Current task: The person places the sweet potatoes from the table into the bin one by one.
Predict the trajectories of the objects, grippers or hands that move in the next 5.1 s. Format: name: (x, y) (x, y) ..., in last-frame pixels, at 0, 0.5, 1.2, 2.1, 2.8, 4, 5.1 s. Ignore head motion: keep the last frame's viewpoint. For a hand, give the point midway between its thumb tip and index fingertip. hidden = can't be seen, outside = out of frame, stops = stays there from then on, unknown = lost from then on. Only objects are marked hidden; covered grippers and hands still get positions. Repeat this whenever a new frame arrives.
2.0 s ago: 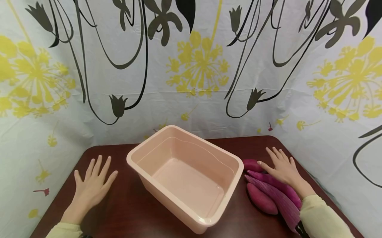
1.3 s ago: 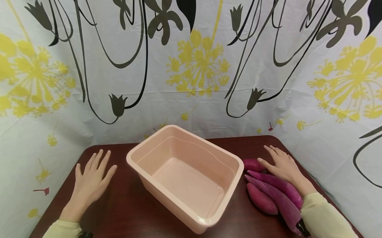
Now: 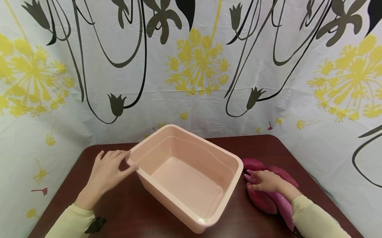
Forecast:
short reddish-purple sweet potato: (261, 200) (261, 201) (260, 202) (260, 205) (259, 194) (271, 162) (236, 137)
right hand: (252, 184) (255, 192) (251, 195) (252, 202) (251, 189) (262, 158) (228, 136)

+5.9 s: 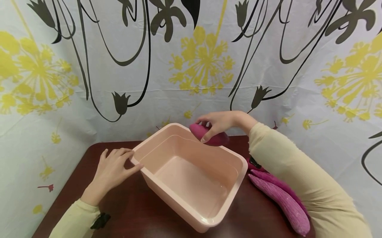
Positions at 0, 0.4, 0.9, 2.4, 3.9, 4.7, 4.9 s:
short reddish-purple sweet potato: (209, 136) (195, 138) (182, 149) (174, 176) (177, 188) stops
right hand: (200, 133) (187, 136) (175, 148) (169, 179) (172, 187) (176, 163) (178, 160)

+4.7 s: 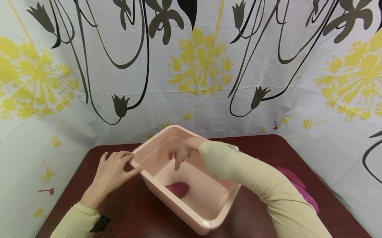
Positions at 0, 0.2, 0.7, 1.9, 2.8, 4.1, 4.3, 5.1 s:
right hand: (175, 165) (178, 161) (190, 150) (238, 141) (262, 160) (277, 186) (278, 188) (273, 195)

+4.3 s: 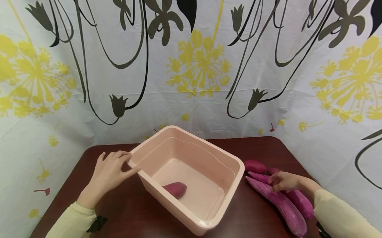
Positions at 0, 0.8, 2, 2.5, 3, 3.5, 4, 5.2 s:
long streaked light-purple sweet potato: (282, 201) (279, 205) (277, 206) (278, 204) (283, 197) (288, 187) (293, 179) (280, 151)
right hand: (274, 189) (270, 196) (264, 197) (266, 195) (270, 187) (274, 179) (279, 170) (265, 144)

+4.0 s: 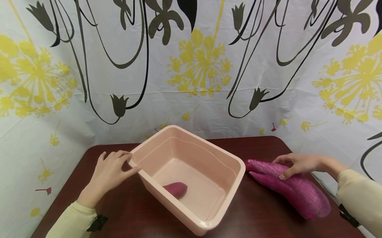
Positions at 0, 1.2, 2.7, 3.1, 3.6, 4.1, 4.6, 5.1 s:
long streaked light-purple sweet potato: (294, 180) (280, 151) (219, 140) (205, 141) (194, 145) (191, 155) (190, 164) (190, 168)
right hand: (280, 171) (266, 145) (208, 137) (194, 140) (184, 144) (183, 154) (182, 164) (182, 169)

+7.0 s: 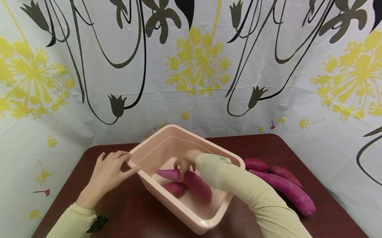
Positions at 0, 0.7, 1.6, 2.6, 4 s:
right hand: (181, 177) (182, 172) (179, 159) (202, 138) (253, 154)

